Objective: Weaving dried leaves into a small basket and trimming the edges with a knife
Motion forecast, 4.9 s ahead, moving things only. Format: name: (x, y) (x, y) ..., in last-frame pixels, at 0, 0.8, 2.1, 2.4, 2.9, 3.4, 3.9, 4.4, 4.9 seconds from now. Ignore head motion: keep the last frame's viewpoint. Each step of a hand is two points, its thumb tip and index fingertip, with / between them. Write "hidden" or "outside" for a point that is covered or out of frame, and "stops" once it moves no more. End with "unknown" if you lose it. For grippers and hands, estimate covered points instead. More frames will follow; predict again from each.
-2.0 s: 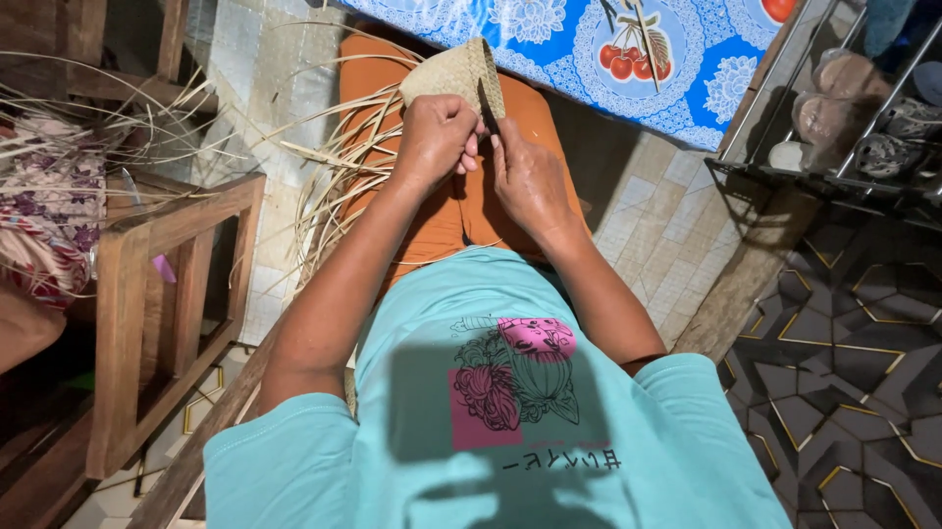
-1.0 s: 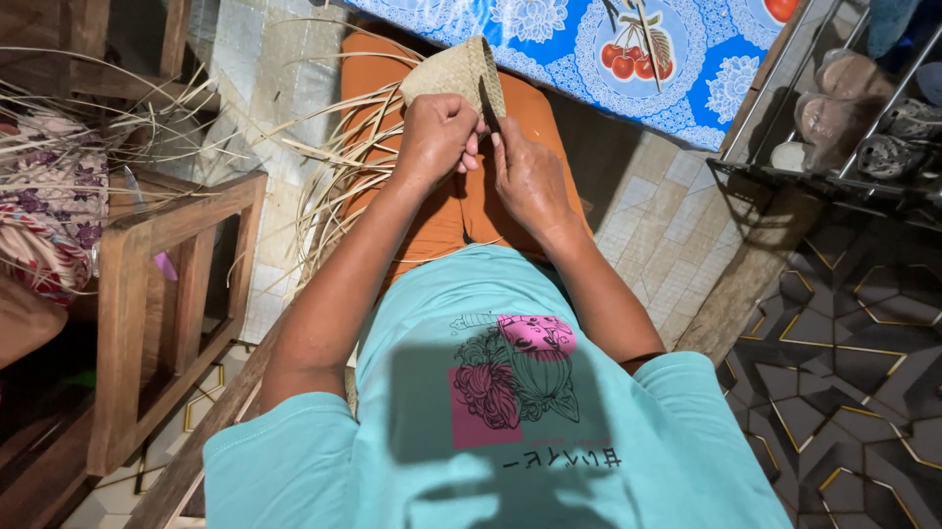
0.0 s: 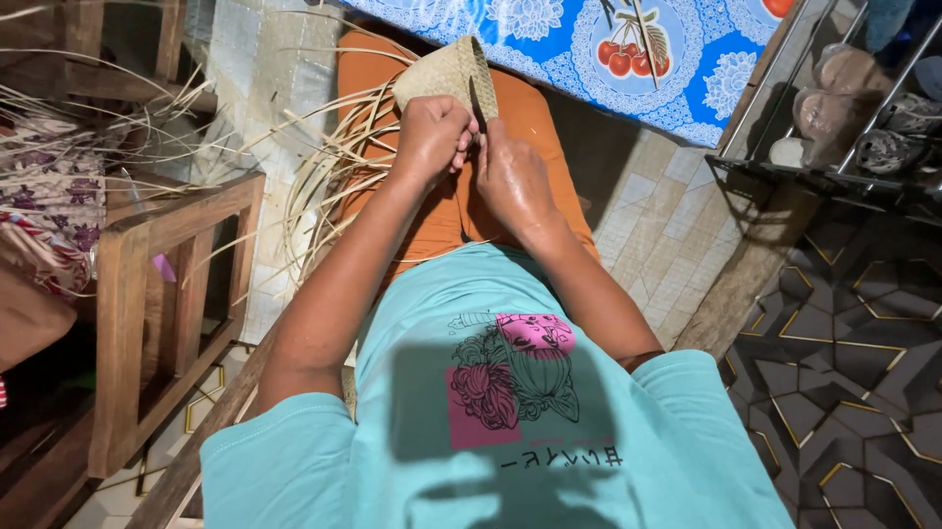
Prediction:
small woven leaf basket: (449, 78) (466, 90) (457, 91) (457, 91) (455, 91) (464, 89) (461, 81) (451, 74) (451, 74)
dark-bladed knife: (477, 109) (502, 137) outside outside (533, 98) (528, 96) (511, 98) (488, 102) (484, 103)
left hand: (463, 114)/(473, 134) (458, 77)/(456, 106) (425, 79)/(417, 74) (440, 118)/(435, 117) (448, 153)/(435, 154) (457, 145)/(451, 146) (491, 108)/(490, 144) (467, 112)/(479, 127) (465, 112)/(477, 134)
right hand: (482, 140)/(489, 144) (502, 155)/(508, 136) outside outside (503, 130)/(502, 113) (500, 123)/(502, 115) (500, 118)/(498, 108) (496, 134)/(494, 125) (489, 135)/(490, 131)

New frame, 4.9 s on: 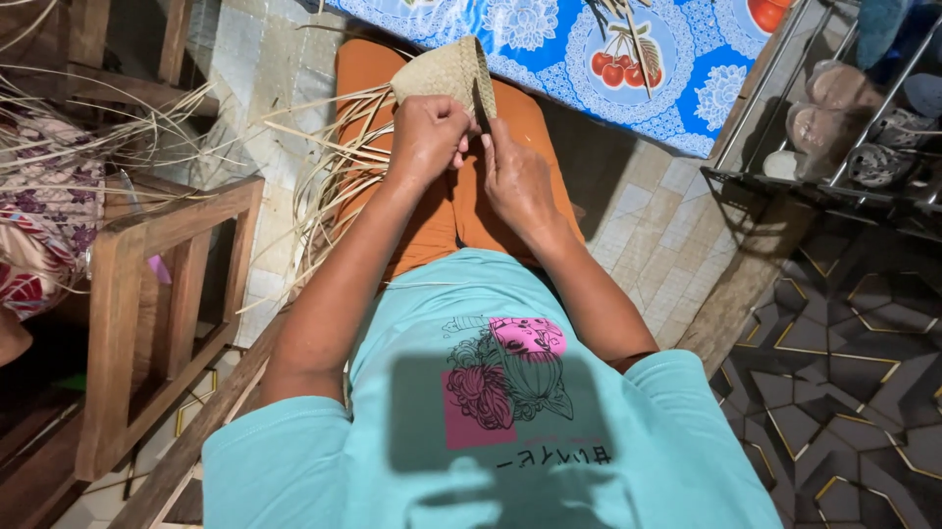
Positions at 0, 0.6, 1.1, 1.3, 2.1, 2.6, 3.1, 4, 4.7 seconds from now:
dark-bladed knife: (480, 109) (478, 109) (475, 110) (473, 110) (476, 109) (474, 110) (470, 110) (463, 119) (464, 107)
left hand: (462, 117)/(472, 139) (463, 118)/(473, 139) (461, 118)/(469, 140) (459, 116)/(465, 140) (460, 120)/(469, 139) (459, 120)/(468, 138) (459, 120)/(466, 138) (450, 113)/(455, 123) (445, 119)/(457, 136)
right hand: (485, 140)/(486, 136) (484, 141)/(485, 138) (480, 140)/(484, 145) (477, 140)/(481, 146) (477, 141)/(480, 146) (476, 142)/(479, 143) (473, 141)/(477, 144) (467, 146)/(474, 147) (470, 139)/(479, 146)

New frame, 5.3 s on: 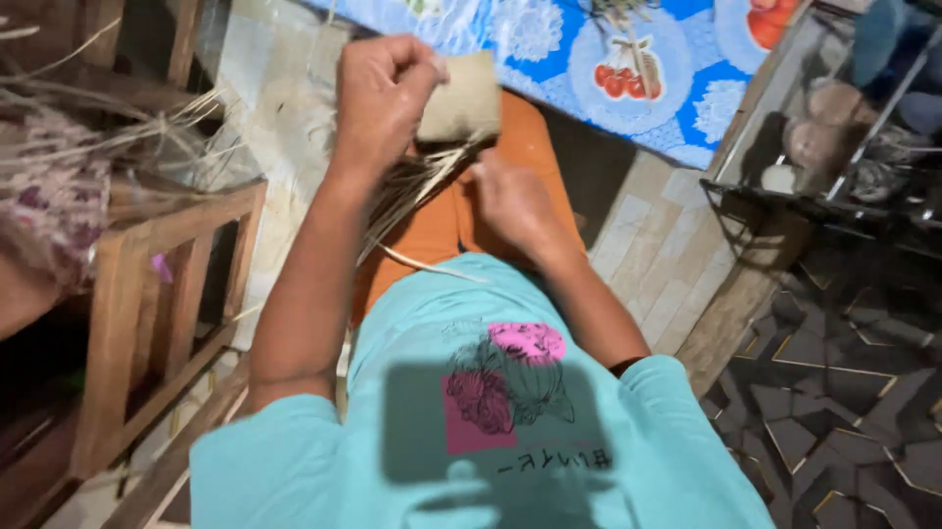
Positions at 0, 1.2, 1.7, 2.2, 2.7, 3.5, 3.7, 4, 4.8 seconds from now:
dark-bladed knife: (477, 153) outside (599, 32) (522, 108) (512, 112) (523, 97) (497, 123) (490, 121) (484, 122)
left hand: (435, 72)/(440, 88) outside (438, 138)/(435, 136) (461, 140)/(445, 157) (477, 135)/(467, 151) (486, 126)/(490, 139) (474, 132)/(484, 139) (472, 123)/(480, 134) (471, 124)/(479, 135)
right hand: (474, 169)/(480, 170) outside outside (499, 133)/(503, 117) (506, 130)/(497, 103) (512, 121)/(511, 107) (506, 153)/(497, 148) (492, 151)/(491, 149) (489, 153)/(490, 149)

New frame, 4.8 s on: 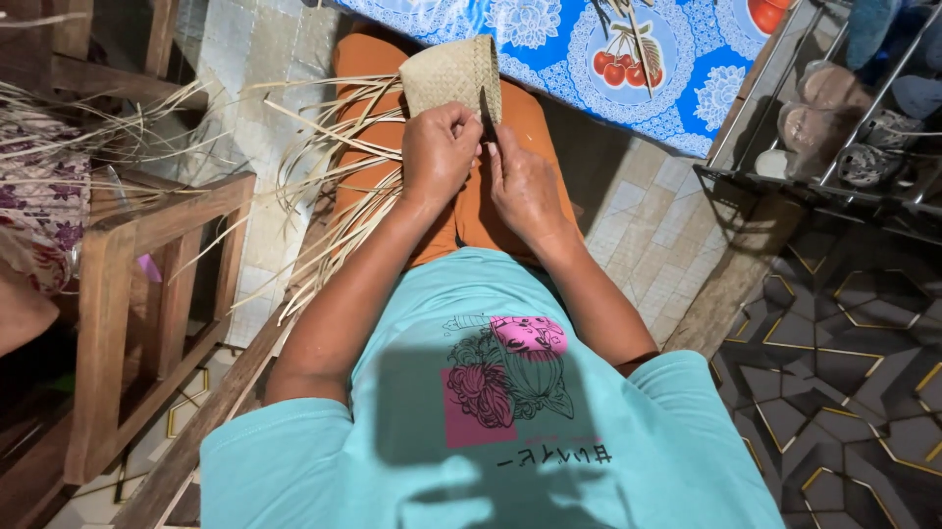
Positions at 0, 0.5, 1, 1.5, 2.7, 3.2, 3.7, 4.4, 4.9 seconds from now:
small woven leaf basket: (452, 81) (450, 79) (444, 82) (464, 94) (460, 94) (460, 94) (456, 89) (459, 124) (456, 117)
dark-bladed knife: (486, 116) (484, 116) (475, 117) (500, 149) outside (672, 8) (528, 99) (504, 100) (498, 117)
left hand: (472, 117)/(480, 129) (470, 119)/(479, 131) (465, 124)/(473, 127) (454, 82)/(458, 99) unknown
right hand: (491, 148)/(491, 144) (489, 146)/(486, 144) (479, 153)/(478, 153) (502, 168)/(496, 156) outside (632, 14)/(636, 17) (494, 125)/(498, 117) (484, 129)/(493, 133) (491, 140)/(486, 143)

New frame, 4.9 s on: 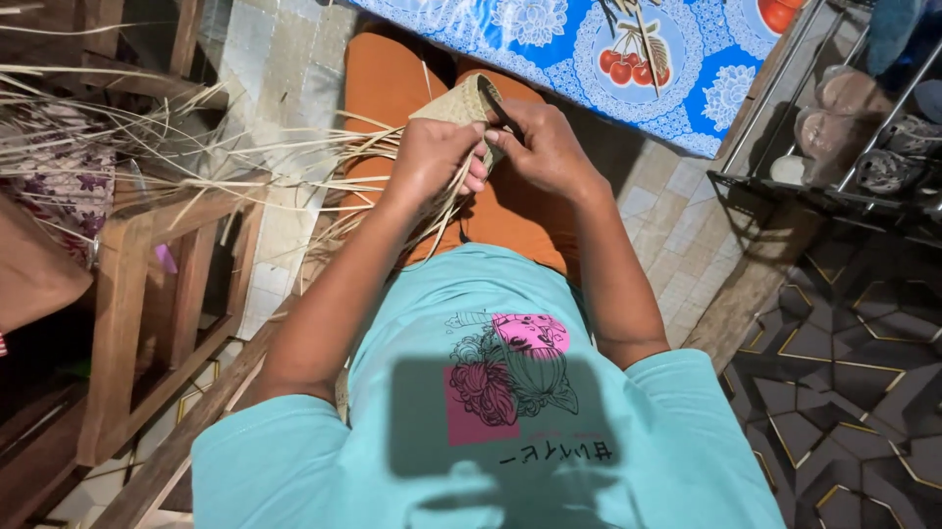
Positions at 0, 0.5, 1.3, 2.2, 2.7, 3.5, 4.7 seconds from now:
dark-bladed knife: (499, 109) (515, 131) (497, 151) (511, 152) (496, 156) (495, 156) (487, 154)
left hand: (478, 128)/(485, 156) (475, 146)/(484, 153) (481, 165)/(492, 176) (480, 166)/(491, 173) stops
right hand: (491, 132)/(486, 135) (517, 161)/(518, 152) (502, 184)/(500, 169) (509, 188)/(507, 173) (503, 192)/(498, 170) (504, 188)/(496, 169) (498, 188)/(491, 176)

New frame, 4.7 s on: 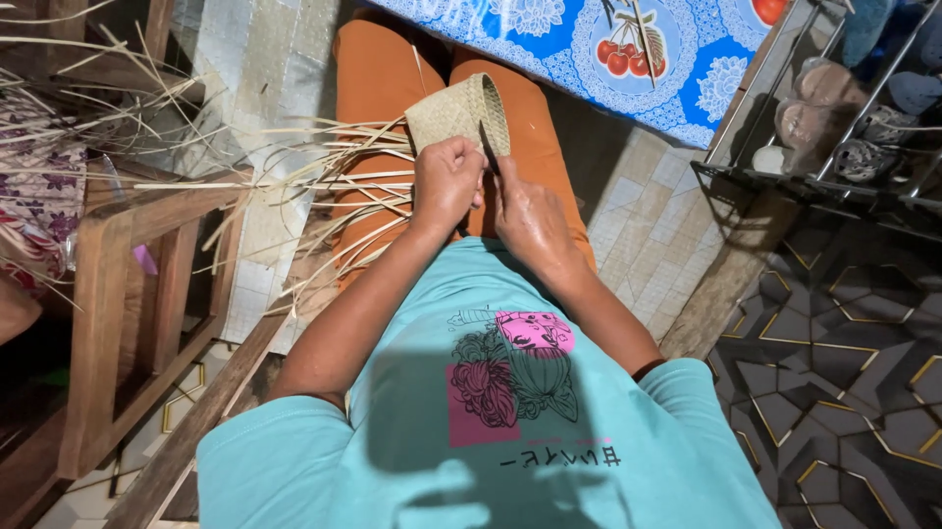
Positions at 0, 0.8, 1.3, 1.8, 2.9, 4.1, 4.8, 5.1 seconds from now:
small woven leaf basket: (459, 118) (475, 113) (467, 113) (467, 113) (472, 107) (471, 108) (464, 103) (463, 98)
dark-bladed knife: (489, 148) (513, 178) (553, 185) outside (541, 131) (517, 127) (508, 124) (522, 107)
left hand: (475, 157)/(486, 164) (453, 105)/(459, 117) (504, 199)/(491, 203) outside (477, 159)/(458, 165) (478, 165)/(474, 170) (472, 145)/(473, 159) (479, 130)/(486, 146)
right hand: (501, 182)/(492, 171) (519, 195)/(516, 187) (515, 196)/(511, 189) outside (507, 155)/(513, 132) (508, 149)/(513, 145) (508, 145)/(502, 138) (516, 137)/(517, 125)

